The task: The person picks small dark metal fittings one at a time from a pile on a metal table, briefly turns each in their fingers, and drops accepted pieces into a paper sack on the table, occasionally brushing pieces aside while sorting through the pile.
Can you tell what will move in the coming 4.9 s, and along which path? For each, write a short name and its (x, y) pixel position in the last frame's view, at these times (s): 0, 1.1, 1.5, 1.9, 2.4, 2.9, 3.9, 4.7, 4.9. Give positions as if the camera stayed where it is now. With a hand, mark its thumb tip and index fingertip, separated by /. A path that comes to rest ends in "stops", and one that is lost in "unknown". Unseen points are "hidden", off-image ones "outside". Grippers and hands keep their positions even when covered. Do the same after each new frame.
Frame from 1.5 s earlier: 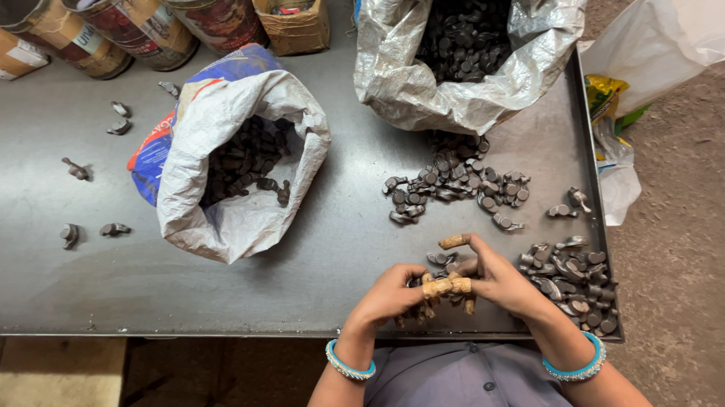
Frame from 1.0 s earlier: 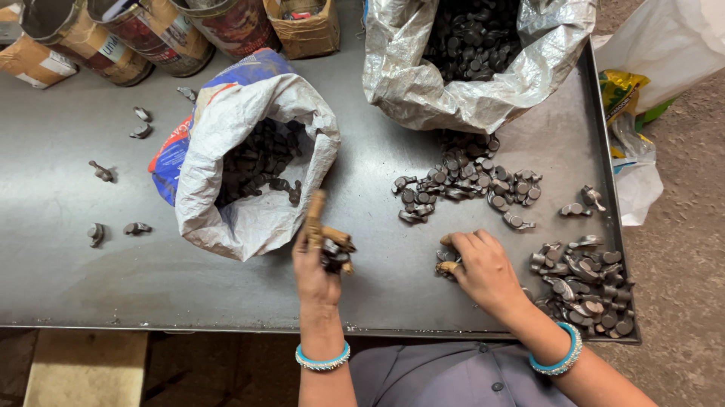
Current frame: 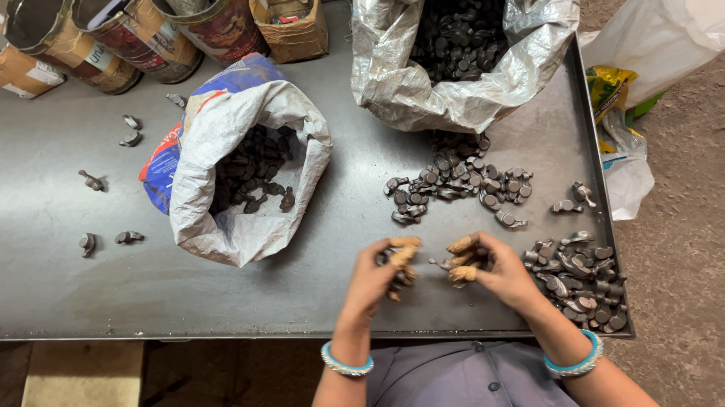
handful of dark metal fittings: (395, 274) (406, 274) (378, 238) (401, 254) (429, 291) (340, 262) (420, 279) (325, 244) (302, 245)
left hand: (409, 251)/(414, 245) (401, 239)/(416, 251) (385, 213)/(376, 188) (418, 236)/(406, 216) (451, 273)/(444, 274) (328, 234)/(336, 215) (435, 260)/(437, 248) (312, 212)/(321, 208) (277, 217)/(263, 192)
right hand: (457, 270)/(453, 250) (434, 246)/(430, 229) (424, 234)/(414, 210) (458, 256)/(466, 236) (465, 284)/(462, 256) (465, 262)/(443, 239) (469, 262)/(462, 248) (453, 270)/(458, 242) (429, 271)/(430, 239)

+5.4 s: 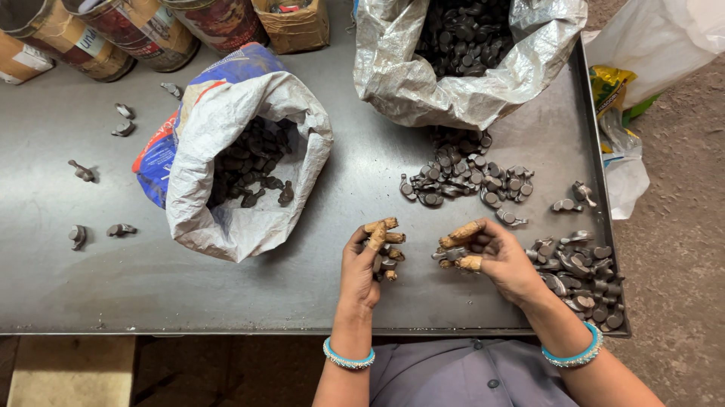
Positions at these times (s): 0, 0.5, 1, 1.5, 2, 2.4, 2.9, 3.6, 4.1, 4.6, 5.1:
handful of dark metal fittings: (382, 258) (403, 273) (450, 275) (506, 1) hidden hidden hidden hidden hidden hidden hidden
handful of dark metal fittings: hidden hidden hidden hidden hidden hidden hidden hidden hidden (434, 274) (396, 256)
left hand: (381, 230)/(388, 225) (410, 242)/(419, 239) (456, 245)/(463, 244) (487, 14)/outside (441, 209)/(436, 161) (442, 236)/(441, 197) (430, 254)/(426, 236) (437, 254)/(437, 250) (453, 257)/(460, 257) (436, 242)/(447, 252) (421, 245)/(416, 239)
right hand: (463, 261)/(459, 234) (482, 244)/(470, 239) (472, 257)/(482, 242) (495, 218)/(494, 192) (466, 250)/(473, 229) (500, 254)/(490, 229) (496, 263)/(490, 231) (520, 237)/(511, 217) (485, 249)/(477, 246) (474, 246)/(473, 229) (471, 223)/(470, 203)

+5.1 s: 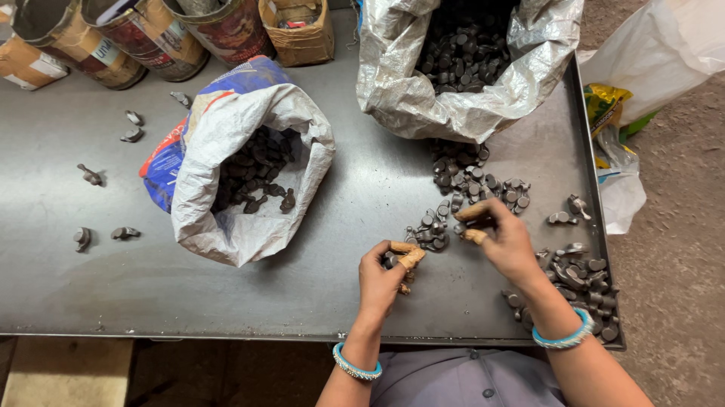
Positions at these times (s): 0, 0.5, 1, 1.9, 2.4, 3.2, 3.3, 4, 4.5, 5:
handful of dark metal fittings: (393, 263) (431, 271) (325, 253) (428, 277) (340, 260) (414, 272) (414, 272) (410, 269) (426, 282) (320, 249)
small dark metal fitting: hidden hidden hidden hidden hidden (480, 257) (480, 259) (468, 266) (454, 265) (321, 221)
left hand: (418, 253)/(413, 247) (460, 271)/(444, 263) (309, 223)/(318, 217) (445, 267)/(441, 268) (323, 233)/(331, 211) (434, 264)/(437, 257) (433, 263)/(435, 253) (433, 258)/(436, 256) (437, 255)/(441, 258) (307, 221)/(316, 213)
right hand: (467, 232)/(466, 213) (480, 258)/(478, 237) (445, 242)/(440, 218) (471, 263)/(467, 247) (446, 260)/(436, 227) (493, 257)/(473, 251) (493, 259)/(473, 252) (484, 276)/(489, 253) (476, 283)/(480, 251) (471, 273)/(470, 243)

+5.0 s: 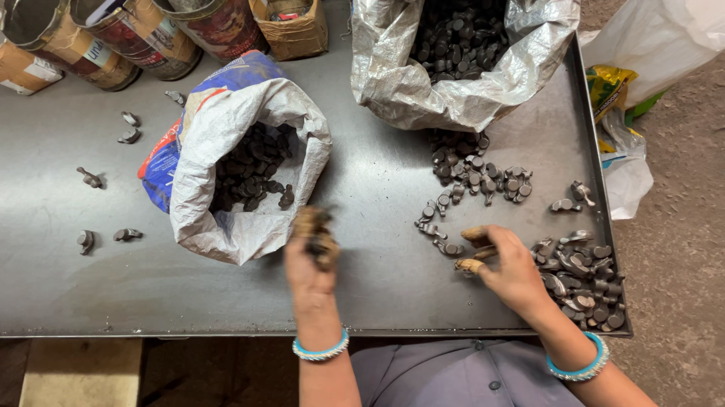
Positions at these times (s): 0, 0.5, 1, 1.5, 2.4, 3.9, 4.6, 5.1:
handful of dark metal fittings: (319, 245) (393, 257) (423, 261) (353, 253) (418, 278) (398, 261) (389, 265) (410, 280)
left hand: (305, 217)/(313, 209) (418, 249)/(418, 241) (443, 250)/(447, 248) (337, 217)/(358, 214) (432, 252)/(436, 251) (396, 231)/(408, 224) (381, 231)/(399, 241) (406, 237)/(426, 243)
right hand: (473, 265)/(471, 234) (462, 258)/(457, 244) (476, 247)/(462, 244) (459, 253)/(460, 235) (461, 243)/(455, 232) (497, 231)/(474, 224) (477, 227)/(463, 210) (462, 244)/(451, 239)

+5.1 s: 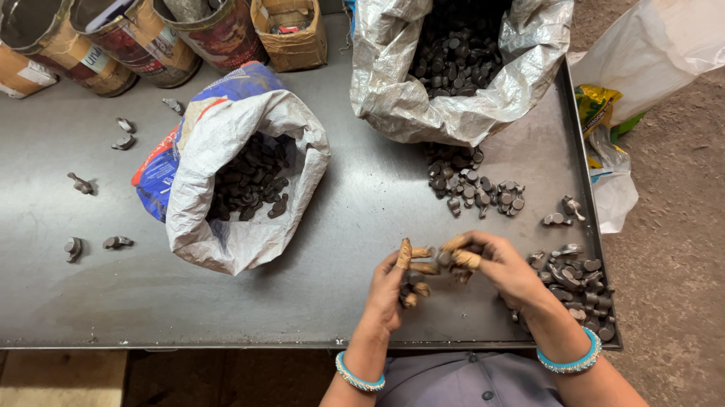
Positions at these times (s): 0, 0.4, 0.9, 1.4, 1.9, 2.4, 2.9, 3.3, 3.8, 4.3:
silver woven sack: (458, 66) (458, 66) (515, 8) outside outside outside (451, 76) stops
pile of dark metal fittings: (469, 184) (469, 184) (477, 193) (446, 185) (420, 236) (418, 236) (436, 241) (408, 231) stops
handful of dark metal fittings: (407, 292) (442, 219) hidden hidden hidden hidden hidden hidden hidden hidden
small dark metal fitting: hidden hidden hidden hidden hidden hidden (485, 242) (451, 285) (442, 280) (443, 284)
left hand: (404, 249)/(422, 255) (453, 191)/(455, 196) (521, 138)/(524, 65) (495, 27)/(485, 5) outside (464, 25)/(462, 15) (453, 233)/(437, 211) (446, 306)/(425, 277) (428, 290)/(413, 269) (420, 276)/(421, 271)
right hand: (458, 256)/(448, 251) (498, 221)/(500, 204) (478, 225)/(494, 170) (467, 149)/(500, 97) (408, 184)/(409, 146) (443, 194)/(424, 175) (490, 249)/(483, 229) (464, 287)/(460, 265) (459, 289)/(452, 264) (458, 280)/(447, 268)

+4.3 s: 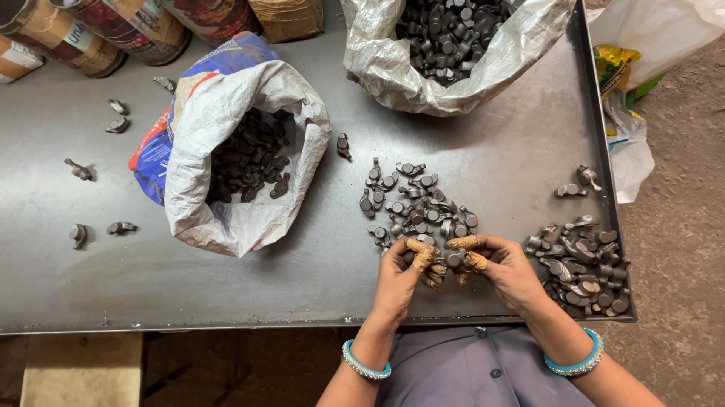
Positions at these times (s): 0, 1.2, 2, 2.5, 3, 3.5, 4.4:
small dark metal fitting: hidden hidden hidden hidden (483, 253) (445, 278) (421, 276)
small dark metal fitting: hidden hidden (471, 218) (471, 218) (471, 218) (471, 218) (476, 235)
left hand: (428, 253)/(429, 248) (413, 263)/(373, 238) (459, 263)/(449, 250) (307, 213)/(283, 197) (371, 224)/(361, 209) (431, 246)/(456, 259) (426, 242)/(446, 250)
right hand: (467, 256)/(456, 244) (480, 225)/(470, 193) (470, 262)/(463, 243) (461, 261)/(466, 237) (498, 255)/(495, 246) (472, 261)/(467, 244) (488, 241)/(478, 227)

